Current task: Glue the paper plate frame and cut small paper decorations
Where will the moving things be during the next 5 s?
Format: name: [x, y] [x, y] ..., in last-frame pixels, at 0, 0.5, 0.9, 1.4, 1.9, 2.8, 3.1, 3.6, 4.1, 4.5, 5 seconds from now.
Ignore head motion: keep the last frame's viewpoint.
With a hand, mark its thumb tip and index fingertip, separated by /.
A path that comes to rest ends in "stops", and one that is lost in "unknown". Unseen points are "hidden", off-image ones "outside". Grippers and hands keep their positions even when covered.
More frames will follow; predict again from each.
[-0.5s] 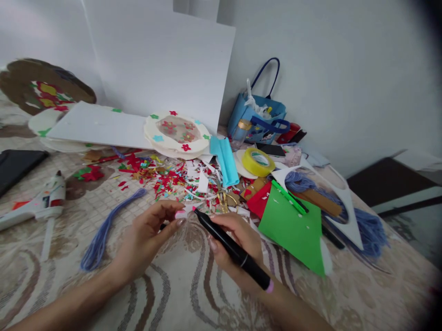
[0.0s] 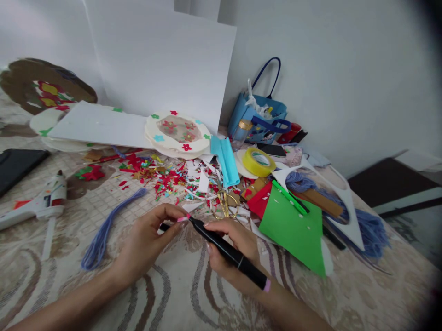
black marker with pink end: [230, 253] [228, 255] [225, 256] [232, 251] [225, 254] [230, 246] [221, 251] [228, 249] [222, 254] [224, 251] [226, 251]

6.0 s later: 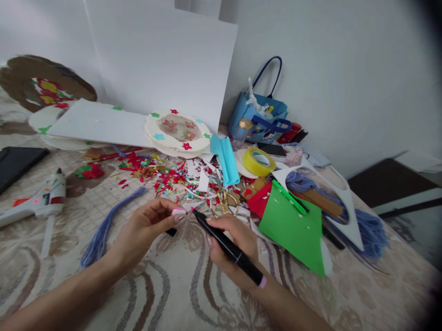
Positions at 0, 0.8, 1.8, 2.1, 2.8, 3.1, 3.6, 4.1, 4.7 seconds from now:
black marker with pink end: [229, 246] [225, 249] [227, 252] [226, 251] [220, 255] [230, 253] [228, 254] [230, 250] [232, 252]
right hand: [212, 239]/[209, 226] [208, 243]/[203, 229] [208, 245]/[204, 229] [209, 243]/[205, 229] [206, 247]/[200, 231] [212, 245]/[209, 230] [207, 246]/[203, 232] [214, 240]/[209, 225] [213, 242]/[209, 230]

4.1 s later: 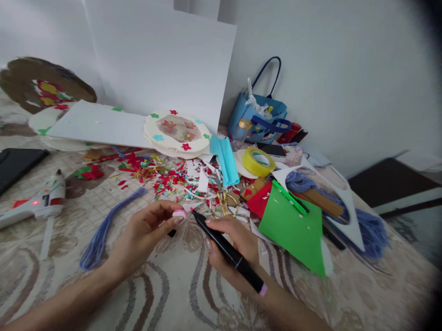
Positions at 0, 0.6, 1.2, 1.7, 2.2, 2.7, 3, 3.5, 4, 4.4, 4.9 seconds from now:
black marker with pink end: [229, 251] [231, 253] [228, 254] [229, 249] [225, 251] [224, 249] [228, 246] [221, 252] [228, 246] [218, 255] [228, 248]
right hand: [213, 241]/[208, 226] [212, 243]/[208, 230] [209, 247]/[205, 233] [212, 241]/[208, 226] [209, 245]/[204, 230] [209, 242]/[203, 228] [212, 240]/[206, 224] [203, 246]/[198, 231] [211, 239]/[206, 226] [202, 249]/[195, 234] [209, 240]/[204, 228]

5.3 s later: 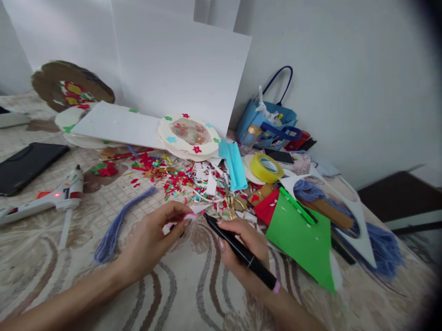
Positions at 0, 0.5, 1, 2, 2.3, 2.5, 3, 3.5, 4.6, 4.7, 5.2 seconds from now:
black marker with pink end: [242, 251] [235, 256] [238, 252] [235, 258] [240, 254] [239, 255] [242, 255] [242, 254] [233, 257] stops
left hand: [188, 221]/[192, 216] [187, 222]/[190, 220] [187, 222]/[192, 222] [188, 225]/[194, 222] [188, 226]/[194, 222] [187, 226]/[194, 222] [188, 225]/[196, 220] [188, 224]/[193, 225] stops
right hand: [223, 241]/[219, 228] [216, 248]/[213, 234] [221, 244]/[216, 232] [213, 253]/[209, 239] [218, 246]/[213, 235] [217, 247]/[214, 236] [219, 248]/[216, 237] [221, 245]/[217, 236] [213, 251]/[209, 238] stops

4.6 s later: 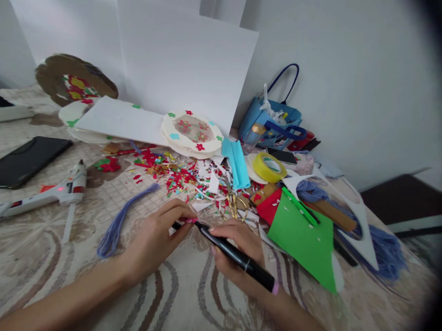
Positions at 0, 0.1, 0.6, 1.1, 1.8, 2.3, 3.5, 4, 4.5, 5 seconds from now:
black marker with pink end: [237, 256] [240, 253] [239, 256] [243, 238] [241, 232] [243, 225] [233, 240] [264, 192] stops
black marker cap: [178, 226] [178, 226] [178, 226] [178, 226] [177, 232] [182, 210] [198, 226] [257, 204] stops
small pink-edged paper cutout: [191, 221] [192, 220] [192, 221] [182, 222] hidden hidden hidden [178, 221] [180, 220] [184, 226]
left hand: [191, 221]/[197, 221] [191, 221]/[197, 222] [191, 220]/[197, 221] [185, 215]/[185, 220] [175, 231]/[183, 236] [184, 217]/[187, 218] [195, 232]/[205, 217] [177, 219]/[180, 210] [183, 217]/[180, 221] [189, 224]/[183, 224]
right hand: [216, 249]/[213, 237] [220, 245]/[216, 234] [218, 247]/[214, 235] [225, 233]/[222, 225] [223, 230]/[220, 222] [236, 219]/[228, 217] [223, 234]/[217, 228] [268, 205]/[259, 190] [253, 209]/[244, 197] [235, 212]/[232, 204]

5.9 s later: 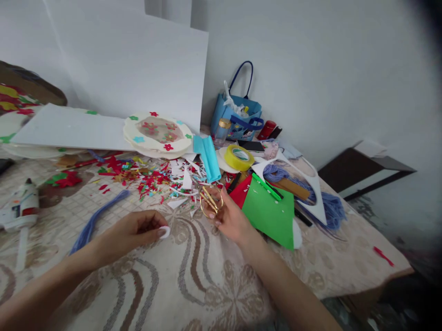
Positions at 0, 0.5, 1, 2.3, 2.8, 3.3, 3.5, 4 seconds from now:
small pink-edged paper cutout: [164, 232] [164, 223] [161, 219] [160, 234] stops
gold-handled scissors: [209, 199] [219, 197] [185, 221] [199, 208] [184, 218] [161, 216] [158, 217] [147, 214]
left hand: [169, 233]/[164, 236] [167, 222]/[164, 225] [165, 218]/[163, 221] [156, 239]/[161, 231] [152, 236]/[158, 232] [149, 239]/[155, 235] [148, 240]/[155, 235] [143, 239]/[150, 237]
right hand: [221, 186]/[207, 192] [226, 186]/[220, 193] [187, 239]/[185, 215] [211, 210]/[209, 210] [196, 221]/[200, 228] [173, 220]/[183, 228] [170, 221]/[179, 228] [165, 217]/[176, 222]

